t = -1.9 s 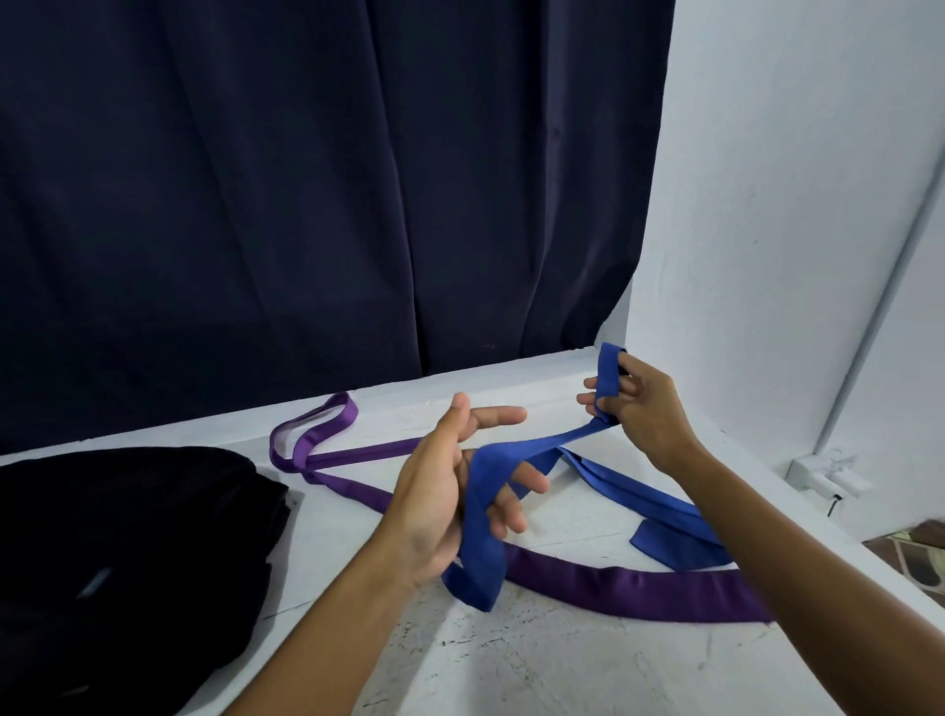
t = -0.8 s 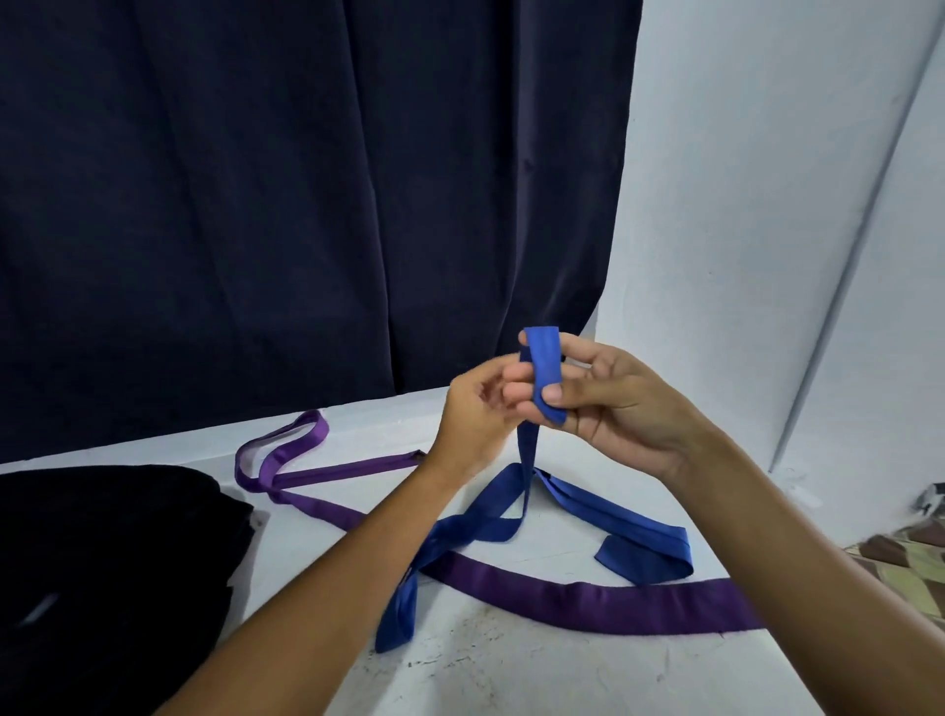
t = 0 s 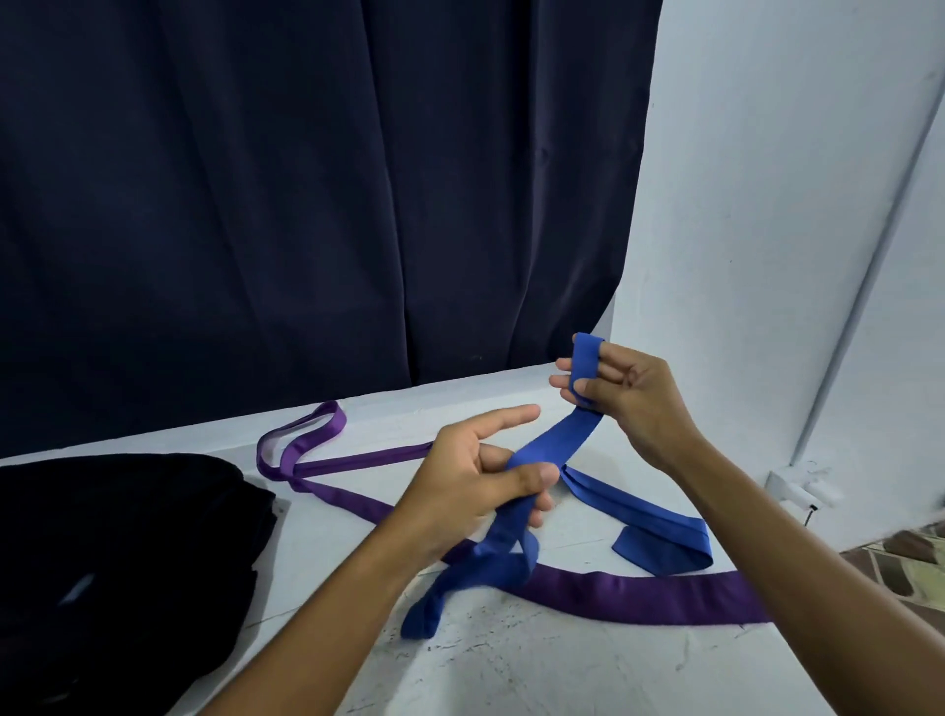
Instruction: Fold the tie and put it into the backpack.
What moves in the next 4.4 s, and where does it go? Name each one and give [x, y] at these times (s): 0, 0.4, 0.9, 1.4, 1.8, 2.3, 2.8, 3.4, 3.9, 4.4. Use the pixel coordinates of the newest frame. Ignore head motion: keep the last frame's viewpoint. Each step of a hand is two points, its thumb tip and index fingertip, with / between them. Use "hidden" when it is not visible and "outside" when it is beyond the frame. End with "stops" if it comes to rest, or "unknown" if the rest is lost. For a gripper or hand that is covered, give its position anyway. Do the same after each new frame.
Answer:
blue necktie with crest: [539, 465] [516, 490] [524, 465] [540, 470] [539, 447] [542, 473] [540, 444] [557, 425] [522, 440] [532, 385]
left hand: [556, 473]/[544, 407] [500, 430]/[482, 379] [471, 380]/[458, 392] [546, 412]/[549, 385] [535, 408]/[559, 426] [475, 320]/[490, 375] [518, 430]/[539, 413] [551, 454]/[567, 469] [487, 381]/[502, 365] [438, 388]/[441, 436]
right hand: [578, 386]/[569, 346] [567, 445]/[541, 443] [560, 461]/[526, 477] [555, 321]/[506, 327] [623, 273]/[554, 304] [548, 426]/[520, 496] [557, 336]/[497, 381] [575, 340]/[561, 320] [574, 345]/[521, 409] [641, 297]/[557, 367]

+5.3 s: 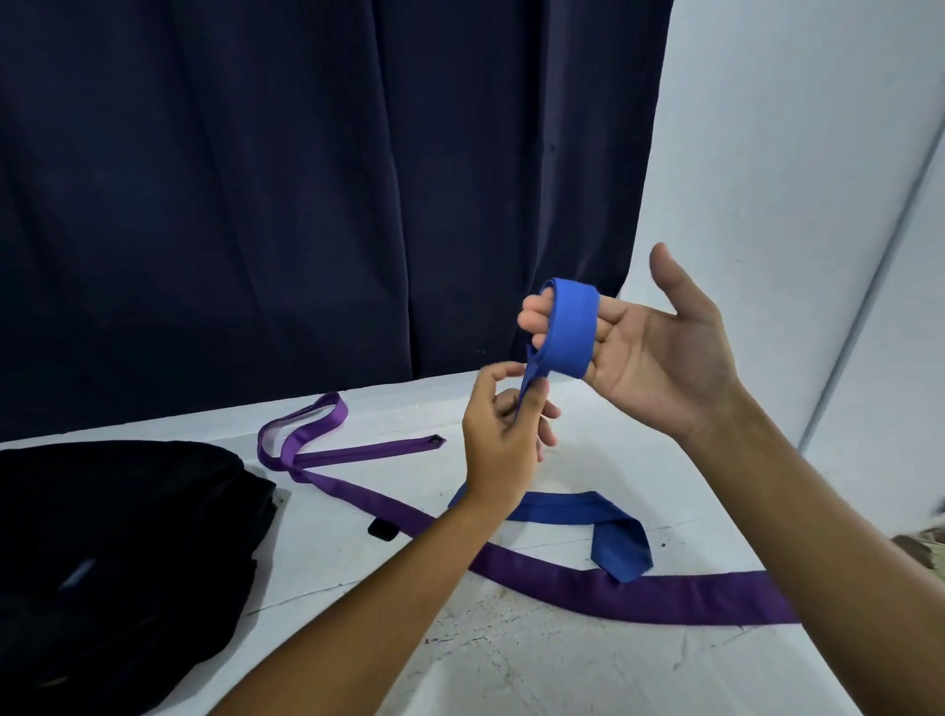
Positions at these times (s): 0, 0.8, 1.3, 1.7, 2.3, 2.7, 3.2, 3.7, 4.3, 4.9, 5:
blue necktie with crest: [555, 362] [561, 419] [532, 424] [514, 432] [570, 409] [492, 465] [553, 470] [541, 409] [573, 361] [580, 355] [558, 330]
left hand: [540, 383]/[537, 383] [552, 443]/[580, 468] [406, 331]/[459, 408] [458, 410]/[455, 391] [565, 439]/[585, 473] [473, 392]/[480, 420] [520, 464]/[520, 417] [537, 415]/[542, 426] [481, 514]/[467, 507] [458, 342]/[411, 306] [495, 355]/[468, 300]
right hand: [648, 247]/[538, 293] [623, 305]/[584, 320] [647, 354]/[603, 397] [659, 306]/[571, 346] [649, 282]/[572, 309] [534, 419]/[514, 511] [569, 350]/[520, 411] [580, 301]/[509, 343] [699, 219]/[621, 235] [690, 208]/[596, 233] [683, 199]/[579, 232]

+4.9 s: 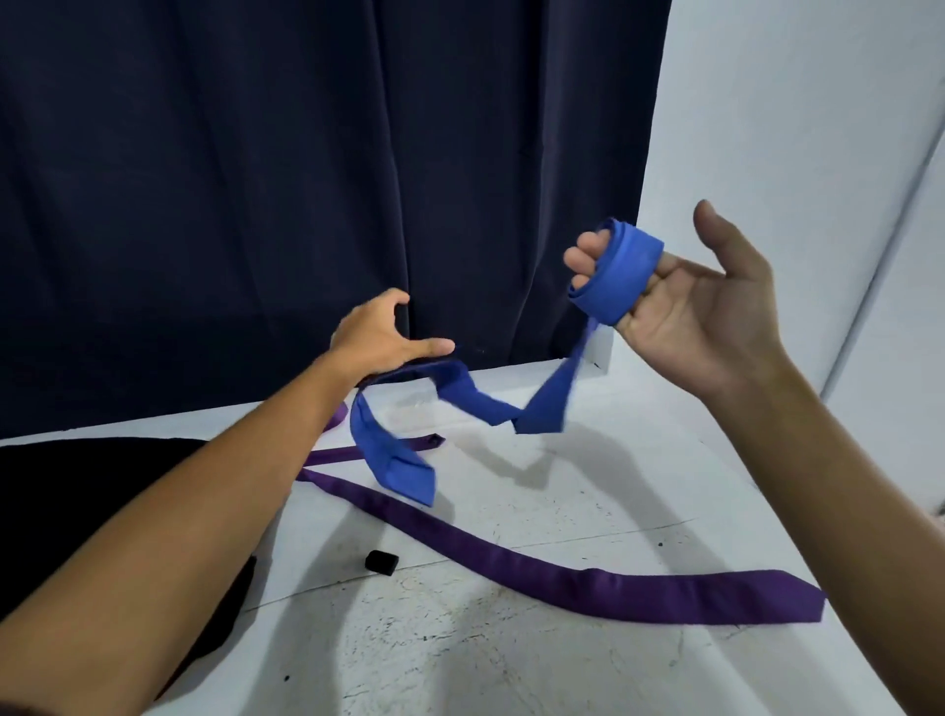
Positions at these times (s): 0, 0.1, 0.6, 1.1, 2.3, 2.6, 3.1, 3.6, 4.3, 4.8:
blue necktie with crest: [579, 354] [557, 328] [553, 317] [540, 368] [539, 357] [560, 392] [551, 356] [548, 390] [532, 427] [475, 458]
left hand: [458, 341]/[411, 305] [495, 354]/[469, 299] [573, 364]/[564, 368] [502, 421]/[512, 437] [405, 362]/[408, 383] [536, 394]/[524, 370] [602, 391]/[571, 383] [495, 377]/[485, 405] [496, 425]/[519, 429] [401, 349]/[453, 346]
right hand: [688, 208]/[595, 233] [680, 199]/[578, 232] [635, 208]/[530, 252] [642, 248]/[553, 291] [623, 294]/[559, 363] [608, 269]/[531, 320] [621, 234]/[509, 293] [600, 288]/[519, 350] [593, 325]/[560, 345] [555, 382]/[506, 450]

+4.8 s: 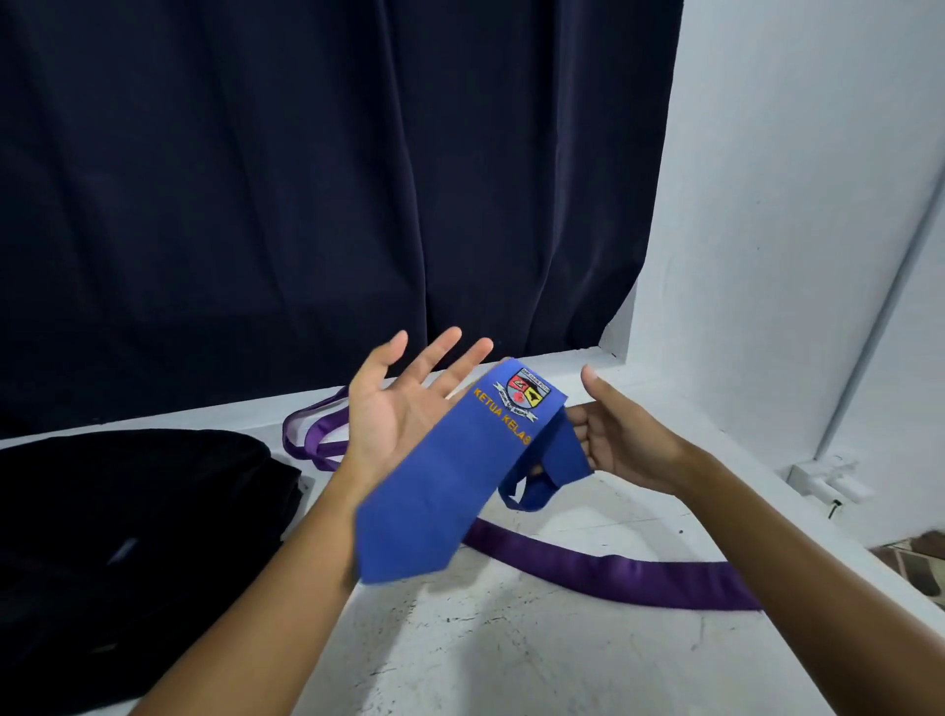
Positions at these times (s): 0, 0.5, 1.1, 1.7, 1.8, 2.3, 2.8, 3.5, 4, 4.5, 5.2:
blue necktie with crest: [495, 443] [551, 413] [547, 434] [549, 420] [574, 428] [575, 421] [580, 407] [540, 466] [537, 527] [512, 543] [505, 532]
left hand: [421, 336]/[472, 335] [542, 426]/[518, 389] [548, 409]/[573, 432] [426, 377]/[468, 404] [442, 400]/[463, 428] [566, 437]/[571, 416] [568, 479]/[570, 469] [452, 369]/[524, 398] [525, 469]/[525, 503] [530, 512]/[538, 511] [536, 515]/[529, 500]
right hand: [573, 368]/[525, 437] [611, 268]/[515, 323] [578, 314]/[575, 383] [566, 445]/[551, 458] [579, 424]/[560, 442] [571, 368]/[525, 382] [600, 341]/[566, 337] [550, 451]/[512, 469] [528, 517]/[502, 518] [502, 521]/[487, 529] [542, 460]/[506, 499]

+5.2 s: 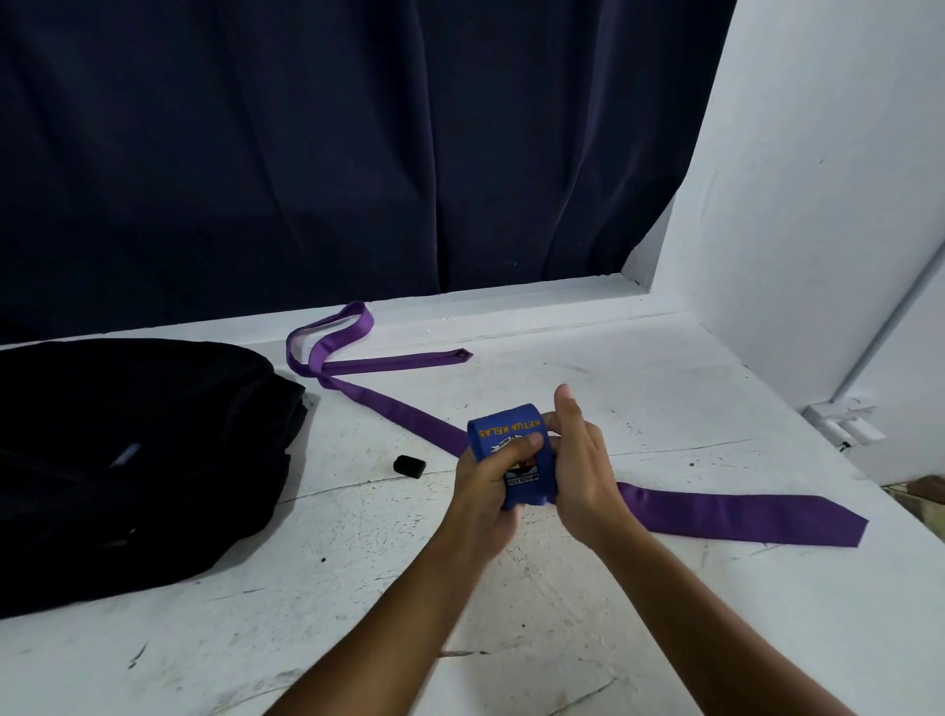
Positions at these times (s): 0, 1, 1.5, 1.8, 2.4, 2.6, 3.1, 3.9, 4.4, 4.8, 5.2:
blue necktie with crest: [512, 456] [500, 452] [495, 437] [491, 435] [394, 423] [294, 423] [70, 476] [24, 425] [21, 427] [2, 427] [13, 437]
black backpack: [136, 465] [136, 465] [136, 465] [136, 465] [136, 465] [136, 465] [136, 465] [10, 495] [68, 487] [113, 487] [139, 491]
left hand: [547, 441]/[539, 426] [525, 432]/[524, 421] [520, 418]/[513, 401] [510, 414]/[507, 402] [397, 389]/[411, 393] [274, 407]/[290, 399] outside outside outside outside outside
right hand: [556, 385]/[515, 424] [542, 393]/[515, 407] [570, 389]/[539, 381] [553, 401]/[541, 394] [397, 433]/[382, 437] [297, 423]/[287, 428] outside/[18, 477] outside outside outside outside

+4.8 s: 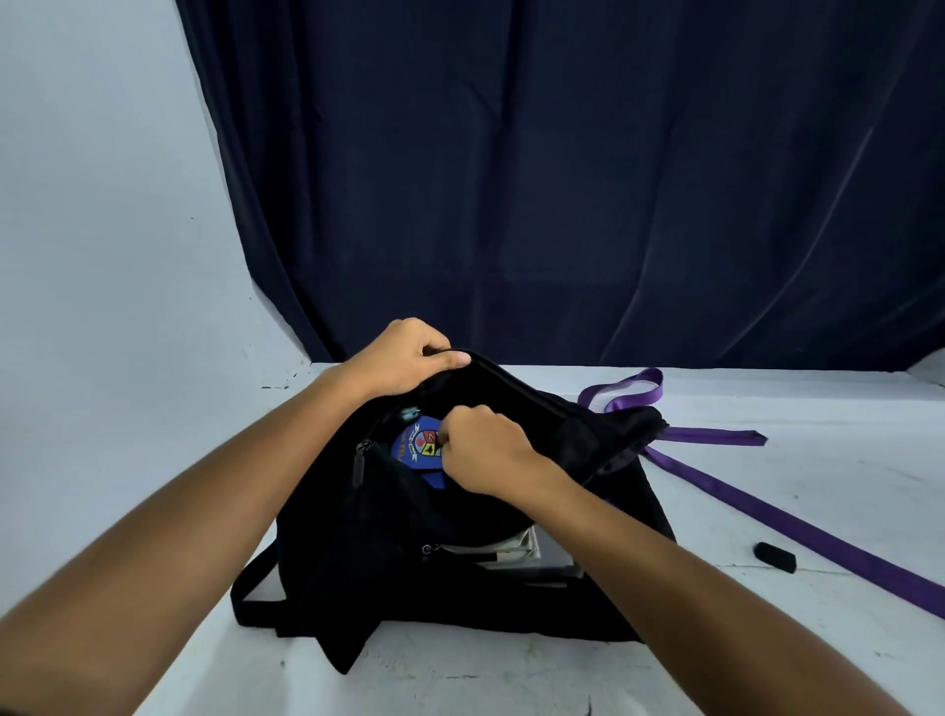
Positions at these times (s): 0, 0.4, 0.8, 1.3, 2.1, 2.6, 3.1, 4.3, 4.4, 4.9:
purple necktie: [775, 518] [775, 518] [775, 518] [847, 546] outside outside outside outside outside outside
black backpack: [461, 517] [501, 517] outside stops
left hand: [467, 356]/[431, 377] [477, 392]/[446, 402] [675, 424]/[660, 414] [810, 524]/[800, 517] outside/[915, 546] outside [797, 363]/[796, 399] outside outside outside/[940, 400]
right hand: [449, 442]/[449, 432] [578, 454]/[545, 428] [819, 499]/[795, 495] [862, 573]/[840, 555] outside outside/[939, 494] outside outside outside outside

